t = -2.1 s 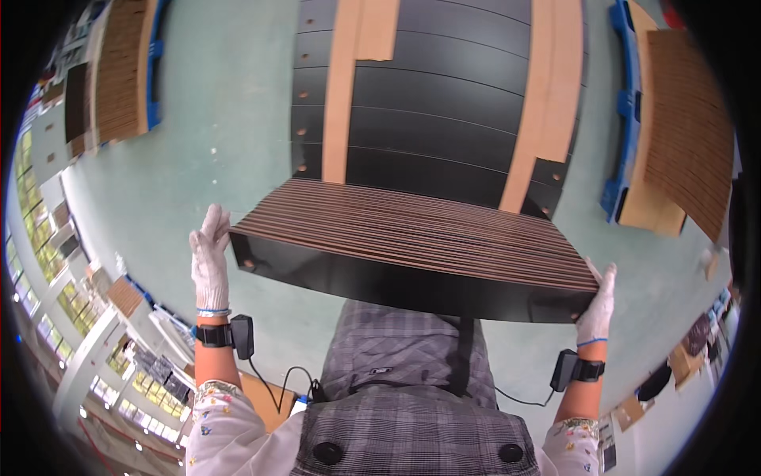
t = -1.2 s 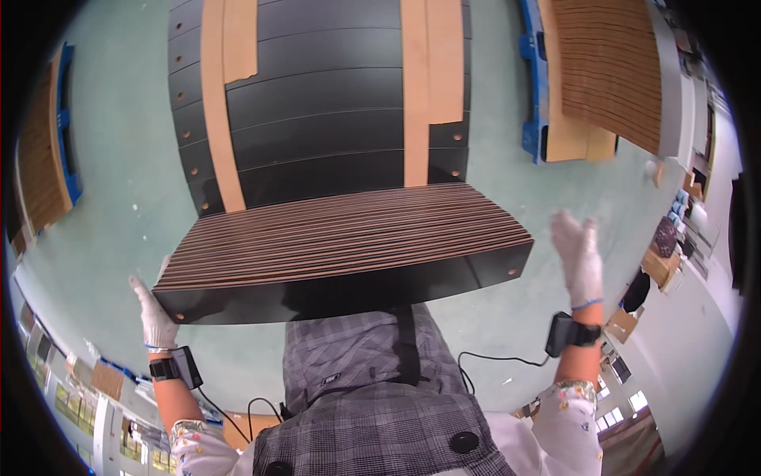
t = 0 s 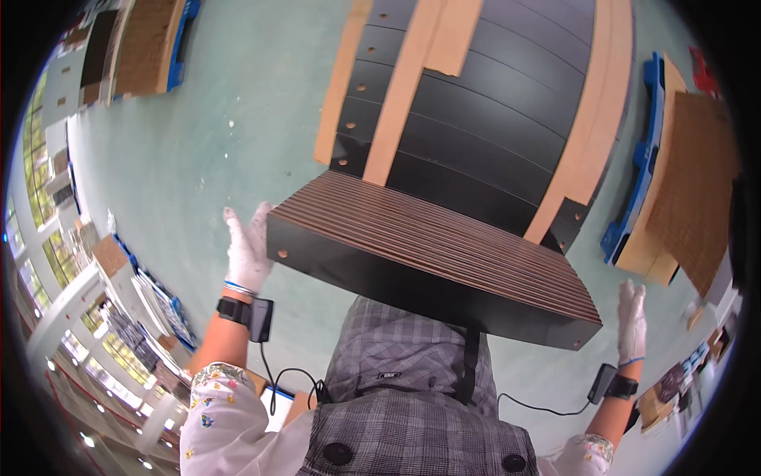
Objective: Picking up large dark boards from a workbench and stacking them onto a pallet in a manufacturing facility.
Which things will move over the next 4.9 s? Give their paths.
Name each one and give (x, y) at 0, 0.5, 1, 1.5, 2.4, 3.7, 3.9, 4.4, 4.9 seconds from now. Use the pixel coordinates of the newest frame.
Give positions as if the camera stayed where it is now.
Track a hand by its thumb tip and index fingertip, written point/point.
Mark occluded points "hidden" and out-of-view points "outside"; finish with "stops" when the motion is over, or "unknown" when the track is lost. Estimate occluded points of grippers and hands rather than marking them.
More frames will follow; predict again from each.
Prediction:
thick stack of dark boards: (428, 259) (410, 245) (433, 225) (439, 221) (457, 216) (443, 252) (443, 252) (482, 259) (445, 228)
left hand: (223, 212)/(272, 206) (276, 242)/(323, 219) (292, 235)/(333, 206) (302, 230)/(345, 204) (328, 226)/(354, 197) (220, 232)/(234, 215) (213, 211)/(224, 183) (579, 348)/(592, 286) (577, 273)/(568, 257)
right hand: (647, 294)/(624, 282) (300, 227)/(335, 187) (300, 167)/(340, 180) (296, 159)/(346, 173) (329, 153)/(368, 170) (687, 206)/(647, 203) (672, 327)/(646, 312) (564, 350)/(538, 318) (562, 319)/(536, 295)

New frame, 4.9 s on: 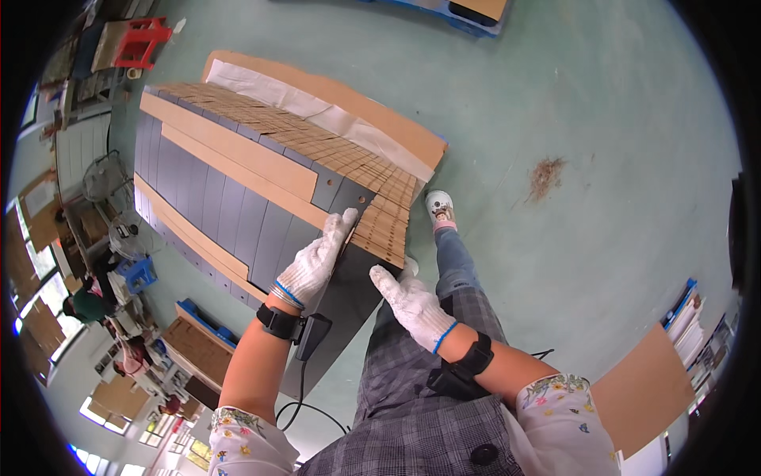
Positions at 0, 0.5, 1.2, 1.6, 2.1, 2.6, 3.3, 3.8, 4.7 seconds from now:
left hand: (343, 231)/(353, 215) (344, 216)/(365, 213) (327, 243)/(350, 202) (347, 239)/(362, 208) (299, 228)/(313, 212) (210, 302)/(249, 265) (311, 396)/(284, 371) (402, 439)/(381, 414) (693, 172)/(679, 151)
right hand: (377, 269)/(394, 255) (362, 271)/(393, 249) (423, 225)/(392, 232) (421, 224)/(391, 233) (430, 229)/(403, 244) (484, 224)/(474, 249) (615, 258)/(602, 256) (616, 280)/(599, 276) (685, 236)/(677, 230)

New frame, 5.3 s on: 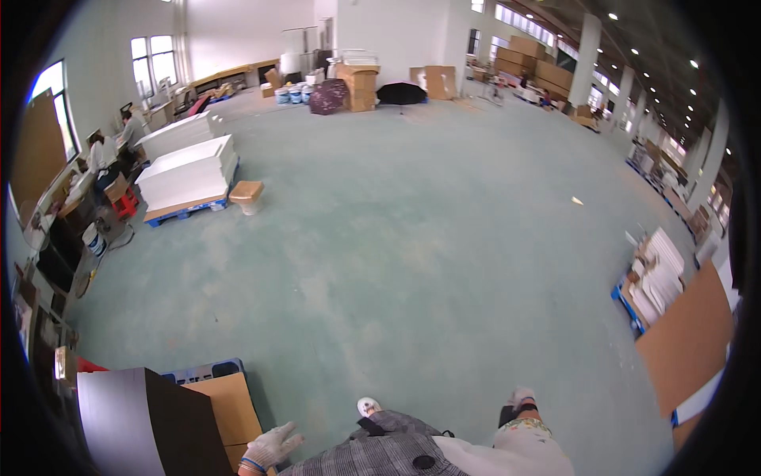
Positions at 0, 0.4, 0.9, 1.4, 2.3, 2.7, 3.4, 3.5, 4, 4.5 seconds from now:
left hand: (303, 444)/(292, 430) (239, 357)/(240, 353) (192, 266)/(191, 273) (156, 256)/(157, 269) (75, 275)/(77, 284) (54, 293)/(57, 299) (27, 291)/(26, 298) unknown
right hand: (506, 386)/(508, 389) (344, 266)/(352, 276) (367, 264)/(372, 265) (225, 204)/(225, 207) (147, 225)/(149, 225) (92, 245)/(93, 246) (85, 247)/(87, 248) (69, 253)/(71, 253) (32, 271)/(34, 274) unknown

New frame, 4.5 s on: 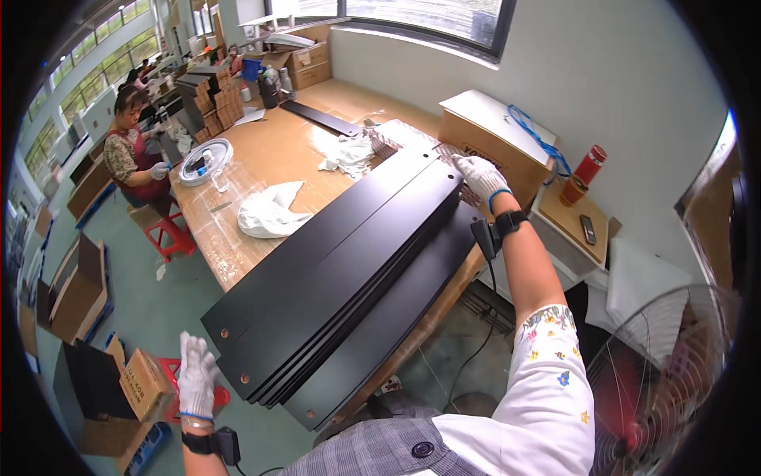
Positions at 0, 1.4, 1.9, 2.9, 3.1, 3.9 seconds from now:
thin stack of dark boards: (354, 283) (331, 309) (355, 325) (367, 334) (365, 330) (344, 356)
left hand: (194, 346)/(195, 336) (208, 422)/(224, 411) (246, 458)/(230, 434) (289, 451)/(258, 419) (285, 449)/(254, 417) (306, 454)/(219, 424)
right hand: (455, 166)/(461, 170) (417, 183)/(435, 191) (478, 192)/(461, 203) (497, 195)/(463, 199) (493, 187)/(452, 199) (485, 186)/(455, 192)

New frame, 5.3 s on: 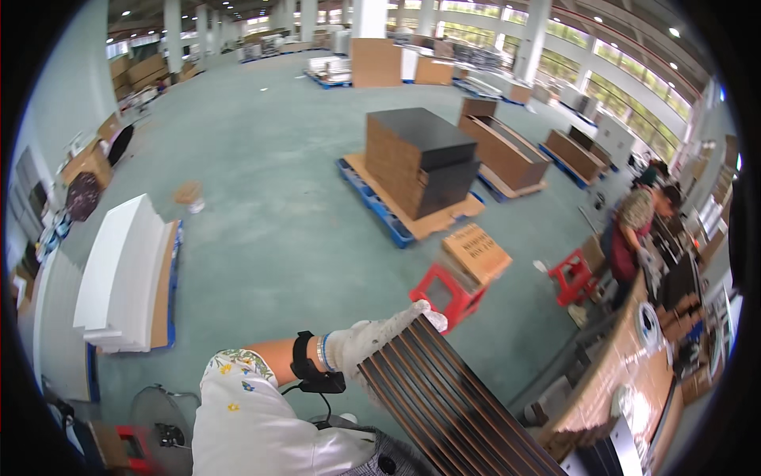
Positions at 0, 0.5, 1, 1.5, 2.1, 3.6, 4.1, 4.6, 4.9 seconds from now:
thin stack of dark boards: (476, 434) (393, 295) (333, 234) (318, 178) (305, 132) (369, 91) (400, 89) (423, 90) (436, 92)
left hand: (381, 409)/(419, 308) (287, 280)/(279, 227) (249, 217)/(237, 217) (254, 156)/(248, 161) (259, 119)/(255, 126) (358, 71)/(355, 75) (390, 69)/(388, 73) (418, 72)/(419, 75) (435, 76)/(436, 79)

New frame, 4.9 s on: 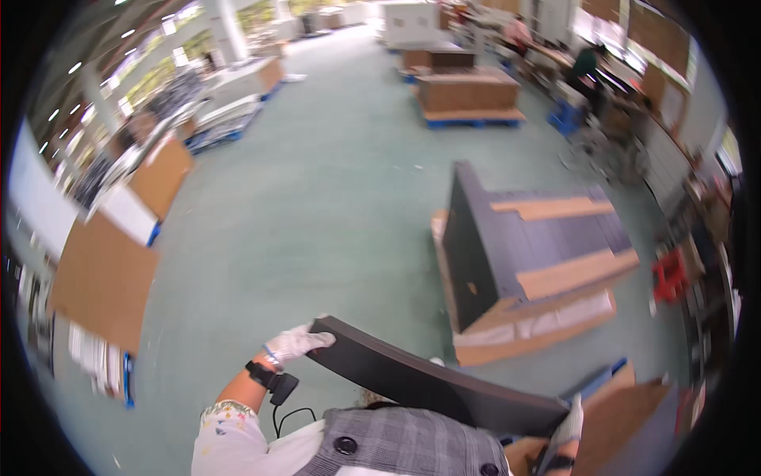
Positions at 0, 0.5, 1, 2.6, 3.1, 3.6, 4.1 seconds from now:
thin stack of dark boards: (434, 386) (462, 298) (522, 219) (480, 264) stops
left hand: (329, 339)/(330, 326) (386, 208)/(381, 207) (482, 128)/(476, 136) (472, 179)/(469, 181) (473, 180)/(471, 183) (465, 171)/(463, 177) (488, 191)/(484, 196)
right hand: (581, 395)/(558, 397) (592, 345)/(569, 349) (614, 308)/(593, 307) (536, 332)/(522, 331) (534, 333)/(521, 333) (534, 333)/(519, 348) (529, 307)/(523, 318)

